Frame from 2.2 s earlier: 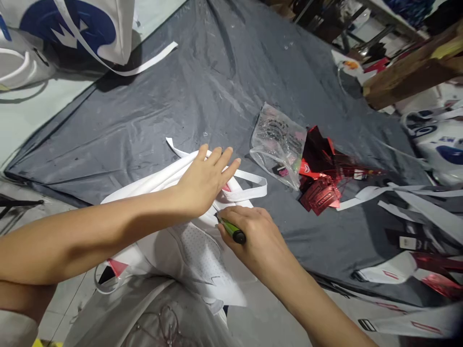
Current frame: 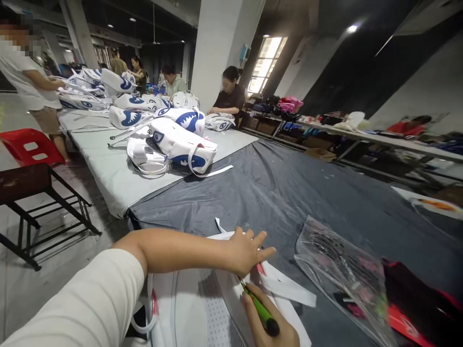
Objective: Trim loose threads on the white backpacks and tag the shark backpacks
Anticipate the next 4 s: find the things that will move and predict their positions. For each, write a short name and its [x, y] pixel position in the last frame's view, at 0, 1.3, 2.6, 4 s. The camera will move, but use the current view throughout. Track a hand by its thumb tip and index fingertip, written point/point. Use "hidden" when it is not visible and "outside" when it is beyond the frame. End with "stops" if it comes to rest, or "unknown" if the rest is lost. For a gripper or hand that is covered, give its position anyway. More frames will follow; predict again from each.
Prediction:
green thread trimming tool: [260, 310] [204, 322] [227, 307] [218, 287]
white shark backpack: [213, 304] [217, 346] outside [227, 341]
left hand: [246, 276]/[275, 249] [209, 266]/[240, 240] [201, 260]/[225, 227] [202, 250]/[224, 218]
right hand: [247, 296]/[246, 288] [197, 314]/[187, 312] [219, 299]/[220, 285] [214, 285]/[208, 274]

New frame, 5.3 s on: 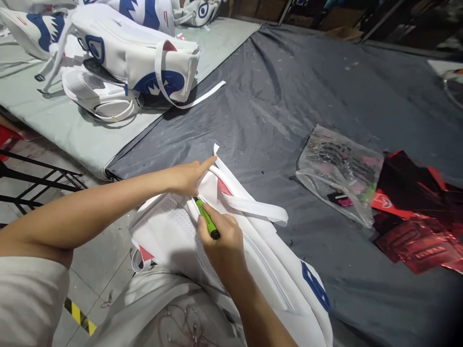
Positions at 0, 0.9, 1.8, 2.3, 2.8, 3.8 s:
green thread trimming tool: [208, 220] [310, 271] hidden hidden [357, 260] [290, 275]
white shark backpack: [224, 251] [204, 242] [213, 241] [211, 240] [209, 247] [203, 270]
clear plastic bag of tags: [341, 173] [341, 173] [343, 197] [341, 211] stops
small black and pink tag: hidden hidden hidden hidden [327, 241] [230, 246]
left hand: [196, 194]/[215, 158] [196, 183]/[212, 156] [197, 183]/[210, 156] [197, 195]/[217, 162] unknown
right hand: [208, 218]/[201, 205] [283, 246]/[272, 234] [310, 230]/[313, 226] unknown

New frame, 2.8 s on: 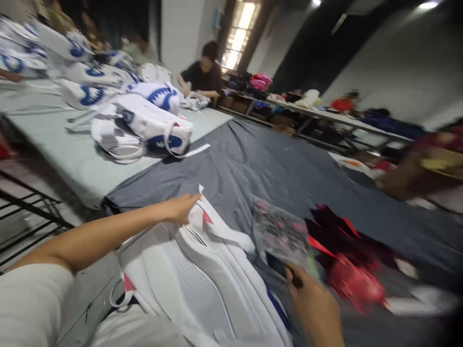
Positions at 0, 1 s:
green thread trimming tool: [295, 279] [243, 267]
small black and pink tag: [277, 265] [208, 253]
right hand: [288, 275]/[281, 270] [219, 254]/[218, 260]

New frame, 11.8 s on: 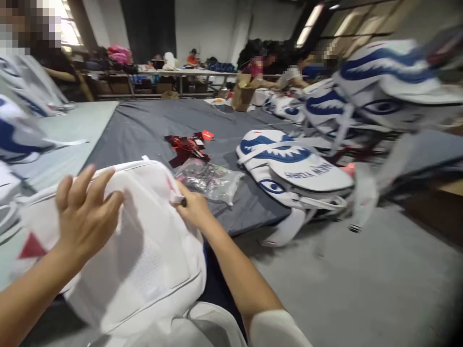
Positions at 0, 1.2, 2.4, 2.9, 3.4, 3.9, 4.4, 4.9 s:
green thread trimming tool: [182, 201] [193, 198] [209, 214] [204, 208] [202, 208] [200, 208] [199, 214] [233, 298]
white shark backpack: [123, 246] [142, 231] [129, 219] [128, 219] [132, 224] [128, 235] [137, 239] [100, 312]
left hand: [128, 196]/[121, 198] [174, 204]/[164, 186] [180, 214]/[176, 213] [179, 213]/[176, 214] [179, 213]/[175, 214] [177, 213]/[177, 215] [167, 205]/[165, 198] [147, 272]/[102, 274]
right hand: [174, 204]/[171, 181] [184, 200]/[186, 180] [190, 205]/[190, 215] [184, 203]/[187, 214] [183, 201]/[188, 213] [184, 204]/[187, 214] [184, 213]/[185, 218] [191, 251]/[193, 243]

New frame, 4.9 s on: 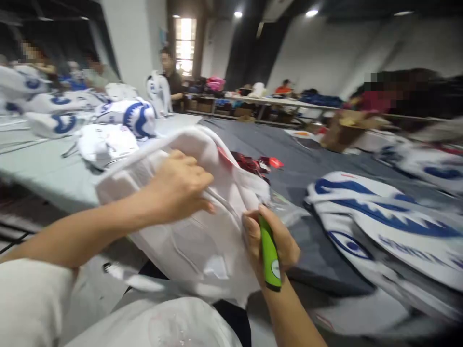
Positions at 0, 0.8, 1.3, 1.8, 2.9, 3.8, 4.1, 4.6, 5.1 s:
green thread trimming tool: [269, 253] [207, 235] [224, 217] [213, 210] [210, 209] [209, 210] [207, 209] [210, 210] [201, 210]
white shark backpack: [188, 212] [195, 240] [195, 233] [189, 225] [190, 224] [187, 226] stops
left hand: [218, 206]/[197, 193] [200, 195]/[208, 183] [201, 201]/[214, 180] [200, 199]/[210, 180] [200, 195]/[210, 181] [200, 194]/[210, 181] [200, 193]/[210, 181] [200, 193]/[210, 181] [185, 197]/[205, 177]
right hand: [243, 216]/[253, 203] [200, 221]/[197, 216] [217, 206]/[217, 198] [209, 208]/[215, 193] [206, 210]/[201, 205] [205, 210]/[199, 206] [204, 209]/[198, 204] [206, 210]/[201, 205] [196, 210]/[193, 203]

